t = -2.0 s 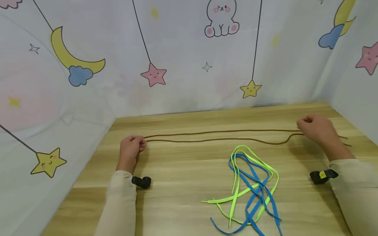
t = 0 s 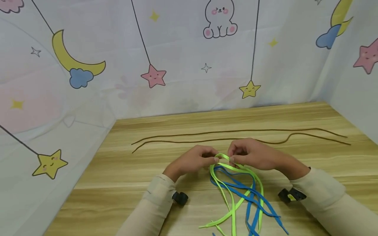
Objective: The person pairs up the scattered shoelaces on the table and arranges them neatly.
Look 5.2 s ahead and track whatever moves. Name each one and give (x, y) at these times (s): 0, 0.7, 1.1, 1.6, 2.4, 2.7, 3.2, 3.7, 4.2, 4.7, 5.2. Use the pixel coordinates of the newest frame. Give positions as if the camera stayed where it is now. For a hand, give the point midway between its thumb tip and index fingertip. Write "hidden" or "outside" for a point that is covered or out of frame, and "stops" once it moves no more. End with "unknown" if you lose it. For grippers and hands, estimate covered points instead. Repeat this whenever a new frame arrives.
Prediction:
neon green shoelace: (232, 164) (251, 158) (239, 149) (244, 147) (244, 143) (244, 141) (241, 138) (240, 132) (233, 130) (224, 129) (220, 130)
left hand: (216, 157) (203, 152) (194, 146) (186, 141) (182, 139) (178, 137) (175, 136) (172, 137) (160, 136) (154, 136) (150, 136)
right hand: (226, 159) (234, 150) (236, 147) (238, 143) (245, 139) (248, 137) (252, 135) (259, 128) (264, 123) (271, 119) (272, 121)

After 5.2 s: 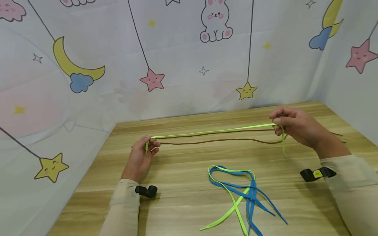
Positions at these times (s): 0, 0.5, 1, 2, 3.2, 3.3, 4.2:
neon green shoelace: (219, 130) (218, 137) (219, 139) (220, 139) (223, 143) stops
left hand: (149, 138) (148, 138) (149, 140) (150, 141) (156, 146) stops
right hand: (268, 120) (266, 128) (267, 132) (270, 132) (283, 132) stops

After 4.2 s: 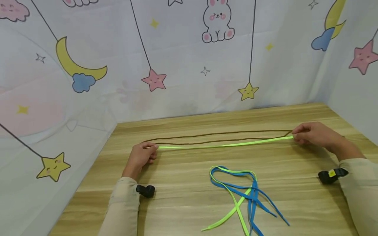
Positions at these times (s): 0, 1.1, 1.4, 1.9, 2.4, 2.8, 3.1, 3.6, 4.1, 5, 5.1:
neon green shoelace: (223, 168) (223, 168) (223, 168) (223, 168) (223, 168) (223, 168) (223, 168) (225, 170) (226, 169) (232, 155) (233, 153)
left hand: (155, 145) (146, 141) (149, 142) (164, 142) (180, 147) (190, 152) (195, 154) (196, 155) (197, 154) (214, 155) (217, 154)
right hand: (286, 135) (296, 131) (291, 130) (269, 132) (247, 146) (235, 159) (235, 168) (238, 175) (235, 173) (234, 160) (234, 160)

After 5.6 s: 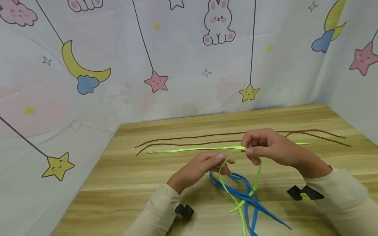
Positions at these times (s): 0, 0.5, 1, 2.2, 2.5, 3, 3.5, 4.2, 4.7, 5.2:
neon green shoelace: (241, 148) (246, 141) (246, 139) (236, 133) (233, 133) (231, 132) (229, 131) (227, 131) (229, 132) (229, 137)
left hand: (224, 160) (211, 159) (206, 152) (188, 143) (184, 142) (181, 141) (176, 139) (173, 139) (171, 139) (170, 143)
right hand: (242, 152) (252, 142) (253, 139) (259, 128) (259, 128) (260, 126) (263, 125) (264, 124) (267, 126) (270, 129)

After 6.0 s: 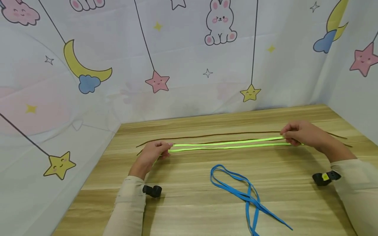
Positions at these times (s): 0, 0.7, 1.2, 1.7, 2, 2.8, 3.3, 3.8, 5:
neon green shoelace: (230, 143) (231, 149) (231, 152) stops
left hand: (168, 147) (168, 151) (164, 154) (161, 154) (160, 154) (152, 145) (163, 147) (176, 150) (188, 154)
right hand: (277, 134) (284, 143) (287, 143) (290, 144) (292, 145) (285, 138) (262, 143) (243, 157) (231, 182)

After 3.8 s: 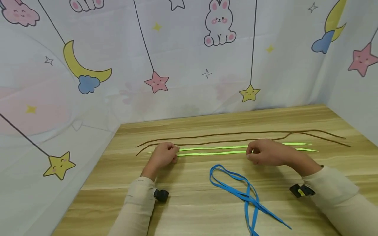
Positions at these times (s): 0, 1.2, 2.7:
blue shoelaces: (242, 195) (240, 195) (234, 189)
left hand: (176, 150) (188, 154) (211, 168)
right hand: (242, 156) (231, 182) (226, 165)

